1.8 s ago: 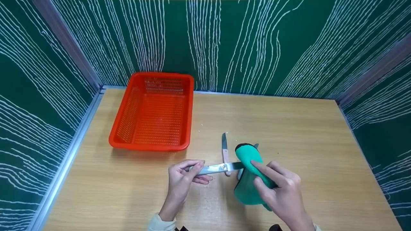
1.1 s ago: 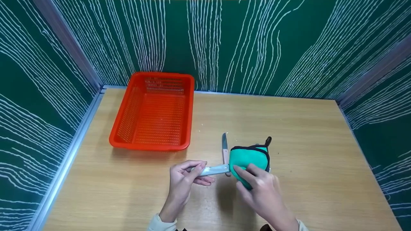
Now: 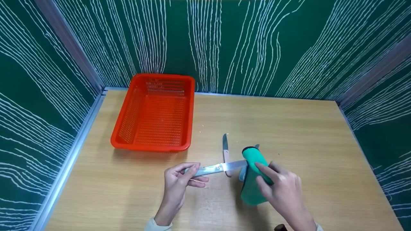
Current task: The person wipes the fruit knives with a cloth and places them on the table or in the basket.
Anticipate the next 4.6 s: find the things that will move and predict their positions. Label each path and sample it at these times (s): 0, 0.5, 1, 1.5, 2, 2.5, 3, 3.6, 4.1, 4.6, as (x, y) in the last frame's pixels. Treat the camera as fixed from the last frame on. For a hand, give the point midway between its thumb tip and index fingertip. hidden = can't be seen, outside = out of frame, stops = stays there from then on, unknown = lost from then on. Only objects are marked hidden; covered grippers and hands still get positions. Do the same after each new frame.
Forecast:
grey-green handled fruit knife: (217, 168) (208, 156) (194, 145) (177, 132) (163, 123) (156, 118) (151, 114) (148, 114) (150, 116) (152, 116)
green cloth with black trim: (254, 176) (261, 179) (261, 181) (262, 182) (264, 183) (266, 184) stops
left hand: (207, 165) (200, 159) (190, 152) (177, 140) (168, 129) (166, 125) (163, 120) (163, 120) (162, 123) (161, 126)
right hand: (266, 168) (275, 170) (276, 170) (277, 171) (279, 172) (281, 173) stops

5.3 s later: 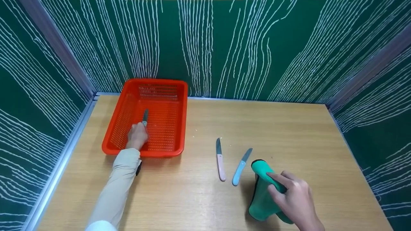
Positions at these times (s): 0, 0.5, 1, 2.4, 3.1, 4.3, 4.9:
green cloth with black trim: (265, 190) (267, 189) (272, 187) (282, 185) (281, 185) (278, 185) (278, 187)
left hand: (155, 132) (156, 130) (161, 123) (190, 132) (210, 148) (231, 163) (226, 163)
right hand: (278, 177) (282, 176) (291, 170) (306, 167) (305, 167) (300, 167) (300, 168)

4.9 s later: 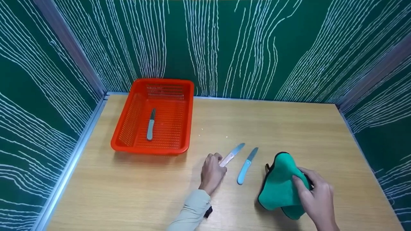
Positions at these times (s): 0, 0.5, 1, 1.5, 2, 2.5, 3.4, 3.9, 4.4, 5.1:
pink handled fruit knife: (228, 158) (224, 155) (220, 153) (220, 151) (225, 152) (231, 162) (237, 171) stops
green cloth with black trim: (283, 186) (284, 186) (284, 188) (284, 187) (284, 183) (281, 178) (263, 169) (260, 164) (264, 184) (263, 181)
left hand: (231, 162) (228, 161) (222, 154) (220, 152) (221, 154) (225, 163) (230, 173) (227, 173) (224, 172) (227, 172)
right hand: (305, 168) (307, 169) (307, 169) (308, 169) (309, 166) (306, 164) (265, 170) (261, 175) (280, 170) (278, 168)

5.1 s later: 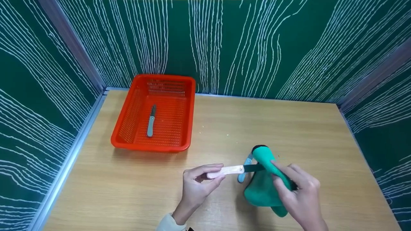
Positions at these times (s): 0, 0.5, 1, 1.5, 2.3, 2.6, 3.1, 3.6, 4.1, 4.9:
pink handled fruit knife: (238, 169) (235, 169) (235, 168) (232, 169) (235, 168) (234, 168) (231, 168) (229, 166) (233, 167) (233, 168)
green cloth with black trim: (266, 180) (260, 164) (262, 169) (270, 183) (262, 167) (259, 164) (260, 178) (269, 180) (263, 179) (259, 164)
left hand: (230, 171) (230, 171) (225, 170) (224, 171) (228, 171) (227, 172) (223, 171) (220, 169) (225, 171) (226, 172)
right hand: (282, 167) (259, 174) (269, 172) (288, 170) (263, 170) (257, 173) (273, 170) (289, 166) (281, 167) (253, 174)

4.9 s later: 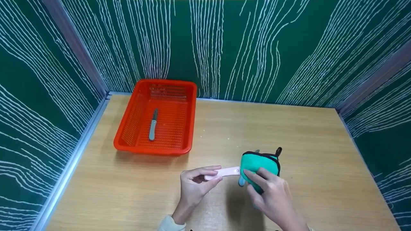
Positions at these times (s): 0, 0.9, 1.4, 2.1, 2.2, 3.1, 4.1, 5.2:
green cloth with black trim: (259, 167) (265, 186) (268, 189) (271, 182) (270, 180) (255, 168) (261, 185) (255, 173)
left hand: (227, 174) (220, 172) (220, 171) (220, 167) (221, 167) (223, 169) (218, 167) (222, 168)
right hand: (253, 176) (278, 173) (282, 175) (291, 169) (291, 168) (250, 178) (275, 172) (257, 174)

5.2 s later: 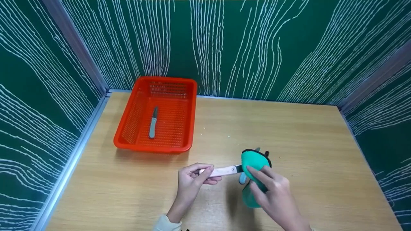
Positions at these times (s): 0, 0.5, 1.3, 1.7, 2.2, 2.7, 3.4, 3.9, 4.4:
pink handled fruit knife: (230, 170) (230, 171) (226, 168) (224, 162) (224, 160) (228, 162) stops
green cloth with black trim: (255, 171) (256, 166) (259, 181) (267, 180) (265, 178) (250, 174) (255, 175) (267, 179) (265, 176)
left hand: (222, 166) (221, 167) (216, 164) (215, 160) (215, 158) (221, 160) stops
right hand: (258, 172) (251, 176) (276, 171) (286, 169) (285, 167) (257, 168) (264, 167) (283, 166) (284, 165)

